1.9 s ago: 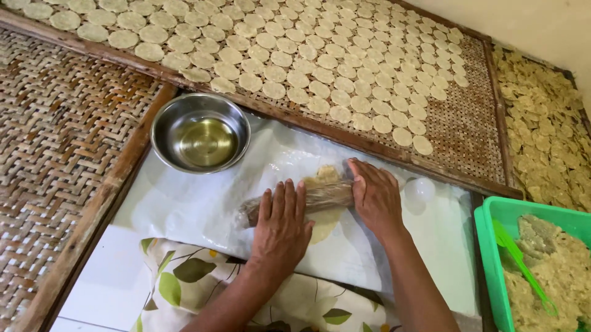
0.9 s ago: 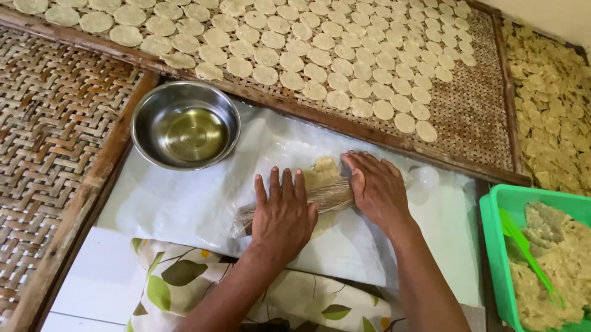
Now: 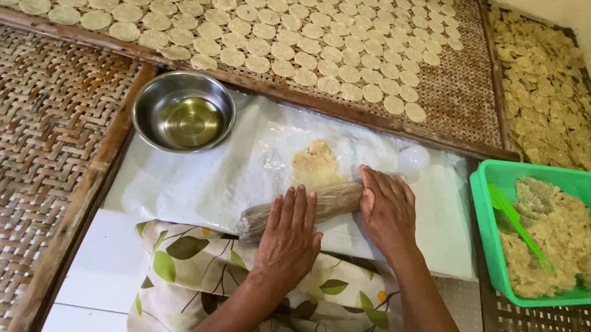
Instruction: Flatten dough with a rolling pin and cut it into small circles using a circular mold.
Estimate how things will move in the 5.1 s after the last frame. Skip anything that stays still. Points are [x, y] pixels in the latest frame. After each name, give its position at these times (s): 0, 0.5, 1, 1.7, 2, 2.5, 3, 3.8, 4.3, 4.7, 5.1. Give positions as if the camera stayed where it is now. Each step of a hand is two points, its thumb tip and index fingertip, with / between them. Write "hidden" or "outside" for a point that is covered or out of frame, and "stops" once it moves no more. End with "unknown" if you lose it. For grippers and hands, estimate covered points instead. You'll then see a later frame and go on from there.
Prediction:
plastic-wrapped wooden rolling pin: [321, 204] [322, 203] [313, 159] [319, 182] [323, 189] [325, 202] [328, 214] [313, 157] [315, 152] [313, 166] [310, 171]
left hand: [319, 235]/[310, 193] [293, 217]/[307, 174] [310, 165]/[306, 126] [320, 189]/[302, 156] [322, 202]/[307, 167] [322, 222]/[311, 184] [301, 234]/[310, 195] [303, 153]/[302, 130] [313, 118]/[322, 82] [305, 136]/[312, 101] [302, 147]/[296, 115]
right hand: [367, 191]/[364, 168] [352, 217]/[359, 181] [336, 159]/[339, 141] [356, 161]/[343, 149] [361, 175]/[351, 157] [364, 193]/[356, 171] [352, 230]/[360, 194] [329, 184]/[337, 151] [339, 143]/[334, 124] [340, 156]/[333, 134] [338, 164]/[334, 141]

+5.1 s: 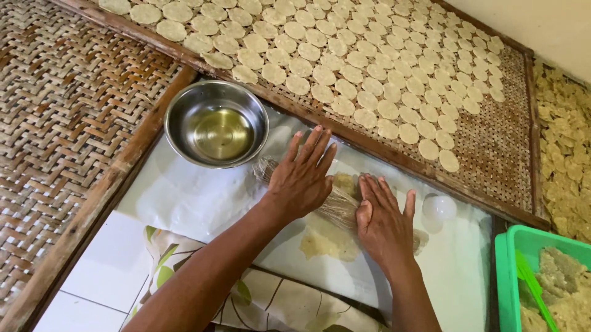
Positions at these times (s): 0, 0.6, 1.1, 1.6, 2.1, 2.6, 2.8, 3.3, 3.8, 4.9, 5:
plastic-wrapped wooden rolling pin: [336, 205] [332, 217] [334, 236] [334, 223] [334, 240] [331, 272] [328, 261] [342, 203] [332, 207] [327, 215] [327, 218]
left hand: [332, 180]/[332, 145] [325, 200]/[315, 165] [320, 230]/[310, 190] [327, 192]/[327, 153] [318, 226]/[305, 189] [306, 282]/[301, 232] [287, 257]/[304, 213] [338, 165]/[348, 132] [319, 172]/[326, 138] [317, 184]/[312, 150] [315, 189]/[308, 155]
right hand: [367, 203]/[365, 178] [361, 220]/[360, 194] [361, 244]/[359, 215] [363, 200]/[358, 182] [365, 229]/[366, 200] [350, 283]/[371, 245] [345, 285]/[362, 240] [347, 233]/[366, 202] [345, 238]/[357, 206] [353, 219]/[351, 188] [352, 224]/[351, 193]

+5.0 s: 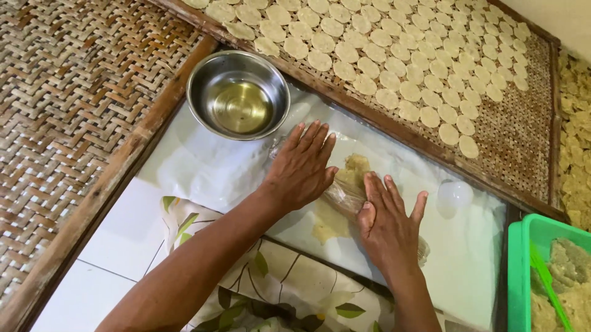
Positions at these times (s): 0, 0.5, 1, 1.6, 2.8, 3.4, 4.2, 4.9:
plastic-wrapped wooden rolling pin: [345, 198] [342, 215] [338, 236] [354, 211] [368, 185] [356, 180] [339, 225] [369, 174]
left hand: [335, 169]/[330, 134] [322, 198]/[318, 158] [305, 235]/[307, 191] [315, 210]/[324, 167] [352, 188]/[341, 147] [325, 197]/[324, 156] [306, 257]/[309, 212] [359, 159]/[362, 127]
right hand: [370, 205]/[370, 175] [359, 230]/[365, 196] [351, 263]/[358, 227] [365, 238]/[369, 197] [397, 175]/[396, 147] [378, 171]/[378, 150] [365, 251]/[370, 220] [371, 205]/[391, 168]

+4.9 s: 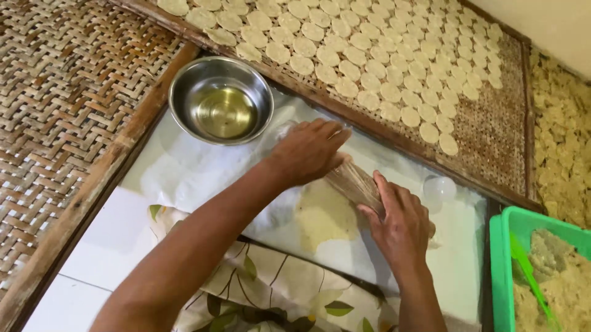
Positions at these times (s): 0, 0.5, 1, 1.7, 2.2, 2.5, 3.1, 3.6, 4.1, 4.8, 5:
plastic-wrapped wooden rolling pin: [354, 183] [345, 182] [336, 187] [331, 192] [326, 200] [323, 210] [317, 232] [317, 224] [323, 260] [337, 203] [334, 227]
left hand: [343, 168]/[344, 135] [338, 153]/[337, 125] [331, 158]/[343, 123] [335, 163]/[349, 126] [318, 176]/[318, 144] [313, 190]/[310, 154] [295, 225]/[297, 183] [277, 219]/[301, 179] [293, 264]/[309, 217] [334, 169]/[343, 130] [319, 208]/[327, 165]
right hand: [357, 213]/[374, 176] [348, 210]/[365, 176] [353, 202]/[362, 174] [352, 197]/[356, 174] [341, 213]/[346, 186] [335, 226]/[341, 196] [329, 261]/[331, 226] [330, 252]/[335, 213] [338, 283]/[345, 250] [369, 191]/[365, 169] [344, 237]/[353, 205]

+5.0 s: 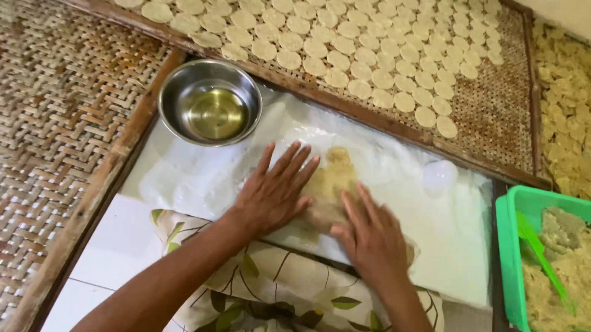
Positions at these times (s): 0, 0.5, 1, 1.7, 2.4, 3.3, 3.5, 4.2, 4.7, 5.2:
plastic-wrapped wooden rolling pin: [327, 217] [346, 183] [334, 183] [329, 193] [315, 203] [301, 230] [301, 227] [320, 165] [327, 181] [325, 169]
left hand: [311, 200]/[315, 158] [356, 145]/[368, 108] [339, 150]/[351, 115] [332, 149]/[337, 113] [303, 168]/[298, 136] [276, 220]/[273, 177] [264, 227]/[271, 184] [285, 186]/[282, 145] [282, 220]/[291, 178] [303, 185]/[296, 144]
right hand: [337, 227]/[344, 195] [349, 210]/[361, 173] [338, 206]/[349, 174] [350, 194]/[354, 169] [327, 212]/[333, 184] [310, 260]/[318, 224] [316, 255]/[321, 217] [354, 142]/[346, 132] [369, 169]/[362, 154] [359, 138]/[350, 137]

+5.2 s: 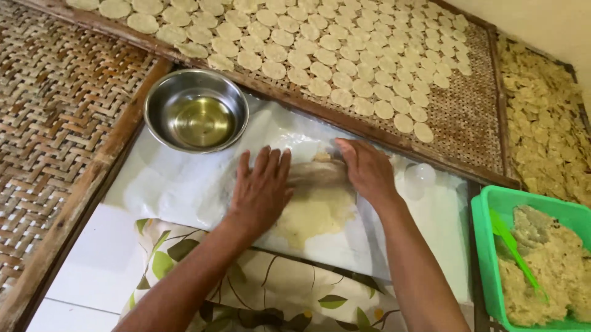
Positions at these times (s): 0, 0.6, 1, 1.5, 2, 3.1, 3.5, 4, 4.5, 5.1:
plastic-wrapped wooden rolling pin: [314, 176] [323, 190] [327, 203] [329, 216] [334, 191] [324, 190] [319, 228] [316, 240] [318, 167] [315, 218]
left hand: [293, 193]/[285, 152] [311, 225]/[302, 186] [313, 246]/[308, 208] [289, 259]/[306, 226] [295, 207]/[306, 166] [309, 165]/[312, 125] [291, 232]/[285, 192] [285, 260]/[285, 215] [304, 127]/[298, 89] [295, 208]/[296, 167]
right hand: [346, 145]/[338, 144] [356, 166]/[347, 153] [369, 189]/[358, 173] [362, 226]/[368, 200] [355, 218]/[366, 181] [355, 175]/[351, 152] [351, 231]/[345, 208] [346, 258]/[347, 226] [340, 135]/[339, 115] [325, 238]/[335, 200]

